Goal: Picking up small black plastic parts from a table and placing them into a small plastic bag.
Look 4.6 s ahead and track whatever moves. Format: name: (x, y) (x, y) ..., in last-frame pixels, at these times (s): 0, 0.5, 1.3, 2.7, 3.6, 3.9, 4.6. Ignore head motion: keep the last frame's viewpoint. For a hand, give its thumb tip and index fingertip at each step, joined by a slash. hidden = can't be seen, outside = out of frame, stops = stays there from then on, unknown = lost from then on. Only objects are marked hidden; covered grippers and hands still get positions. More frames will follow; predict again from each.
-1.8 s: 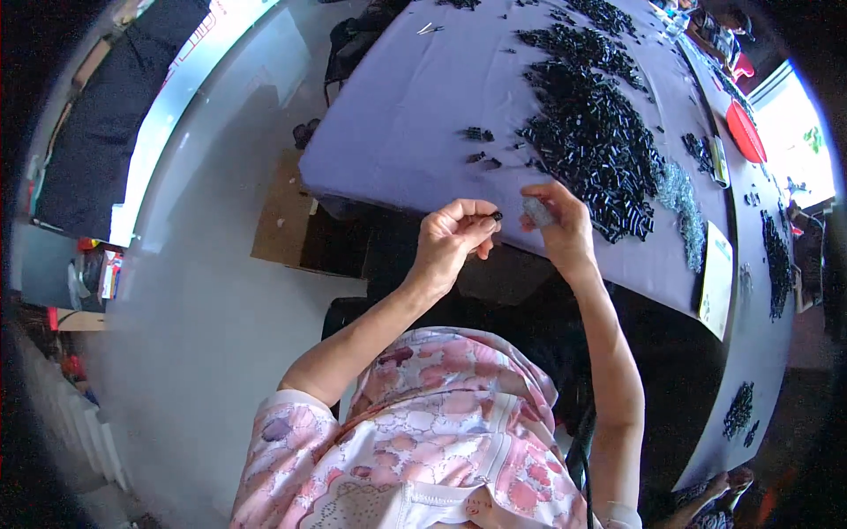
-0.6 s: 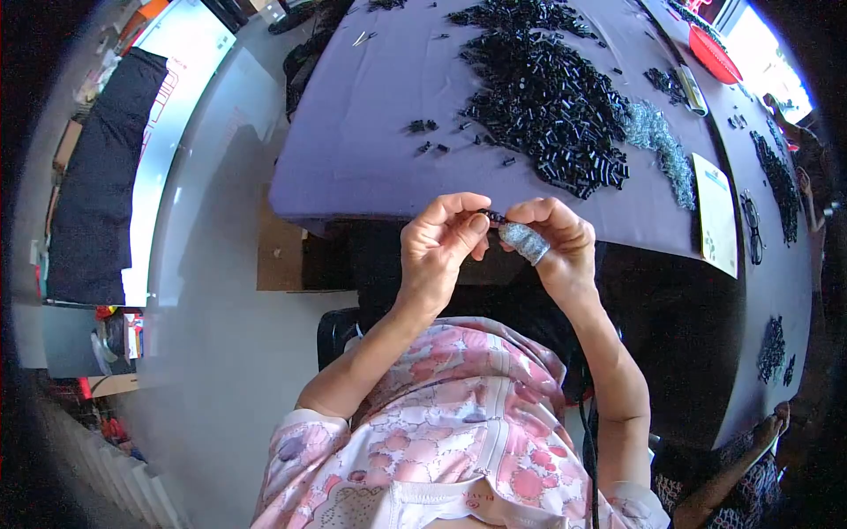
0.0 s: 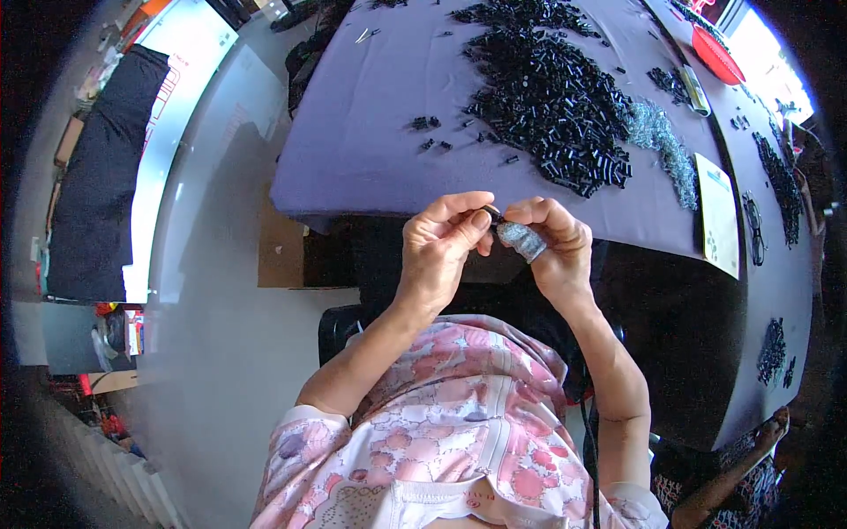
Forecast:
small black plastic clip: (494, 213) (493, 218) (489, 228) (470, 221) hidden hidden hidden
left hand: (485, 216)/(489, 198) (482, 211)/(485, 199) (474, 213)/(467, 196) (456, 214)/(467, 200) (306, 235)/(304, 233) (272, 216)/(269, 213) (341, 141)/(335, 139)
right hand: (516, 236)/(513, 222) (508, 243)/(506, 226) (490, 243)/(496, 213) (633, 172)/(625, 153) (658, 174)/(659, 166) (661, 175)/(660, 165) (659, 183)/(658, 173)

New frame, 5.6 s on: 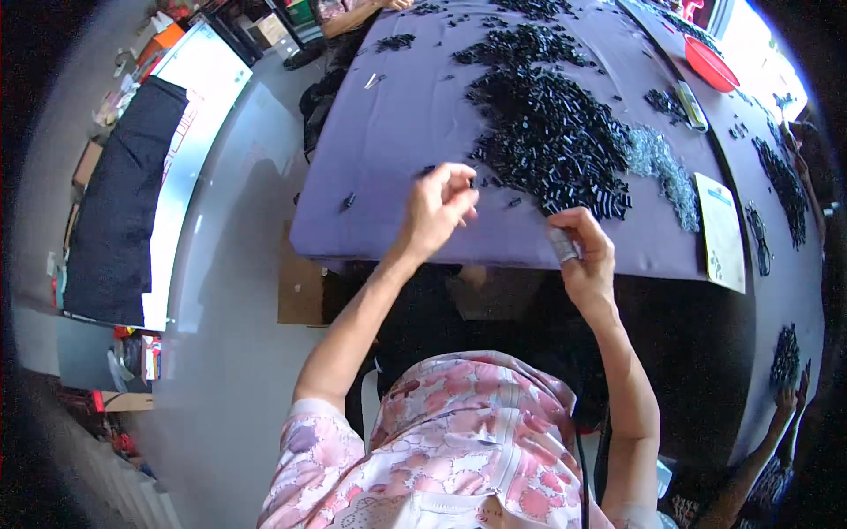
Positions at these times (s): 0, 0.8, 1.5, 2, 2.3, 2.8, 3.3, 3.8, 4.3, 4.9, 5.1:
small black plastic clip: (471, 183) (502, 259) (457, 232) (435, 216) (438, 217) (488, 245) (484, 242) (482, 251) stops
left hand: (472, 193)/(471, 179) (496, 259)/(501, 253) (453, 230)/(460, 226) (428, 216)/(431, 212) (433, 218)/(438, 211) (473, 239)/(482, 240) (475, 242)/(486, 232) (472, 244)/(475, 240) stops
right hand: (565, 250)/(554, 224) (531, 273)/(517, 251) (483, 245)/(464, 226) (475, 206)/(462, 185) (474, 199)/(468, 187) (516, 259)/(502, 238) (510, 261)/(498, 246) (516, 270)/(493, 250) (521, 270)/(496, 256) (518, 274)/(495, 254) (508, 270)/(493, 257)

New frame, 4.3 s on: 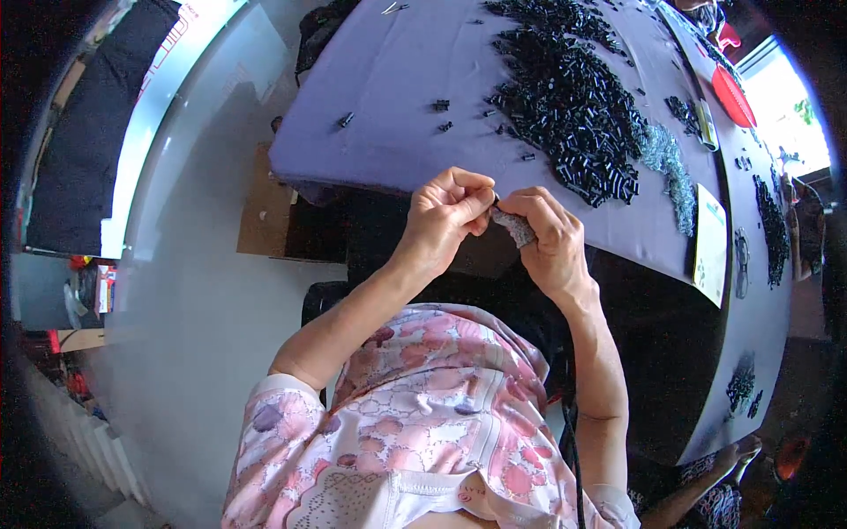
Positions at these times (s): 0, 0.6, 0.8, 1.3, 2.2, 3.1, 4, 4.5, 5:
small black plastic clip: (495, 200) (495, 200) (495, 199) (498, 200) (501, 194) (500, 202) (501, 205) (504, 219) (502, 215)
small black plastic clip: (345, 120) (345, 120) (345, 120) (345, 120) (345, 120) (345, 120) (345, 120) (345, 120) (309, 99)
left hand: (486, 191)/(488, 187) (489, 190)/(491, 184) (487, 186)/(491, 182) (489, 188)/(488, 184) (490, 194)/(494, 181) (487, 194)/(494, 185) (491, 196)/(498, 184) (497, 203)/(492, 174) (338, 111)/(335, 103)
right hand: (529, 227)/(510, 206) (526, 231)/(510, 204) (516, 224)/(506, 206) (515, 216)/(508, 205) (518, 214)/(513, 205) (532, 240)/(519, 210) (525, 231)/(524, 210) (496, 237)/(504, 199) (491, 238)/(496, 201)

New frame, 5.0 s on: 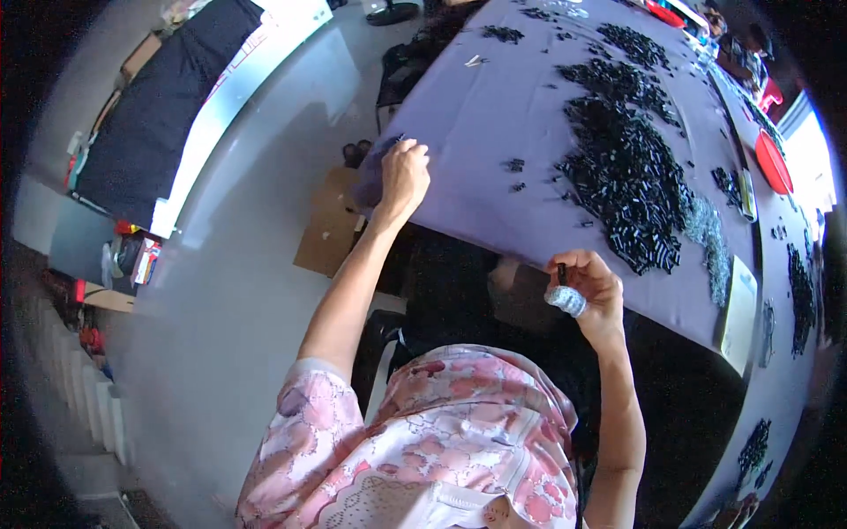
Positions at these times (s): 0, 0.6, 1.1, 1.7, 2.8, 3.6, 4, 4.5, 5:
small black plastic clip: (561, 274) (561, 270) (565, 268) (563, 267) (560, 267) (587, 287) stops
left hand: (421, 154)/(419, 146) (429, 174)/(433, 171) (425, 160)/(417, 140) (410, 120)/(403, 109) (353, 227)/(356, 223) (583, 279)/(591, 283) (573, 270)/(587, 273) (570, 274)/(586, 272) (570, 276)/(588, 279)
right hand: (550, 293)/(558, 261) (552, 287)/(559, 263) (554, 288)/(564, 260) (553, 285)/(561, 259) (552, 283)/(557, 258) (565, 304)/(589, 268) (561, 303)/(586, 261) (572, 295)/(587, 265) (573, 296)/(587, 270)

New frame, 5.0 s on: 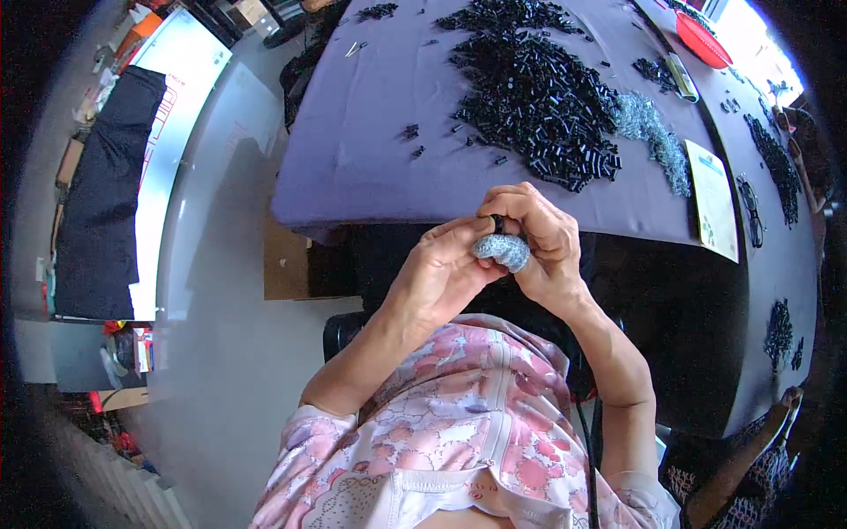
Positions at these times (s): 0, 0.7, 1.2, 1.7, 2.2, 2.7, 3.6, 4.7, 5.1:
small black plastic clip: (498, 224) (484, 218) (465, 209) (455, 211) hidden hidden hidden hidden hidden
small black plastic clip: (410, 131) (410, 131) (410, 131) (410, 131) (410, 131) (410, 131) (414, 125) (488, 210) (494, 223)
left hand: (474, 222)/(496, 218) (465, 212)/(482, 213) (452, 200)/(470, 203) (438, 204)/(452, 193) (274, 235)/(278, 236) (275, 232)/(269, 227) (414, 124)/(416, 115) (486, 216)/(485, 207) (485, 229)/(488, 217)
right hand: (487, 241)/(488, 209) (479, 243)/(476, 204) (535, 209)/(526, 175) (658, 164)/(655, 153) (658, 162)/(659, 151) (655, 165)/(652, 151) (508, 255)/(482, 233) (534, 237)/(514, 210) (516, 240)/(507, 218)

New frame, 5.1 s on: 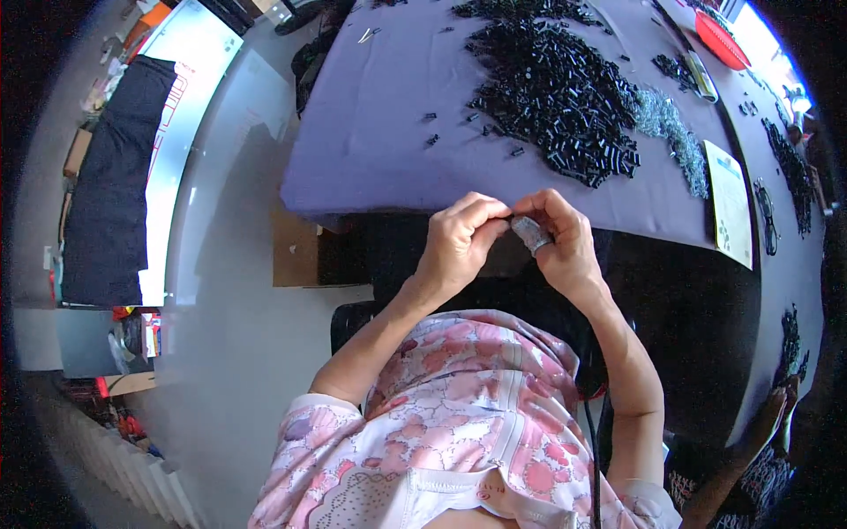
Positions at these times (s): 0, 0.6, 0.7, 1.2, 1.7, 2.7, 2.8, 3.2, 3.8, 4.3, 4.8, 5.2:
small black plastic clip: (510, 217) (501, 225) (491, 210) (471, 193) (473, 198) (493, 218) (493, 218) (491, 221) (493, 224) (503, 232) (497, 235) (471, 227)
left hand: (500, 223)/(504, 211) (495, 231)/(499, 225) (482, 218)/(486, 207) (469, 202)/(470, 194) (470, 202)/(474, 193) (483, 217)/(490, 200) (484, 217)/(491, 200) (480, 215)/(487, 200) (481, 213)/(482, 192) (492, 227)/(494, 195) (485, 232)/(496, 211) (464, 213)/(477, 206)
right hand: (531, 235)/(523, 212) (509, 232)/(508, 222) (510, 222)/(504, 213) (532, 155)/(525, 145) (528, 158)/(522, 148) (508, 241)/(507, 222) (509, 241)/(508, 222) (523, 240)/(507, 223) (505, 240)/(505, 210) (490, 255)/(495, 223) (486, 249)/(487, 230) (578, 195)/(575, 173)

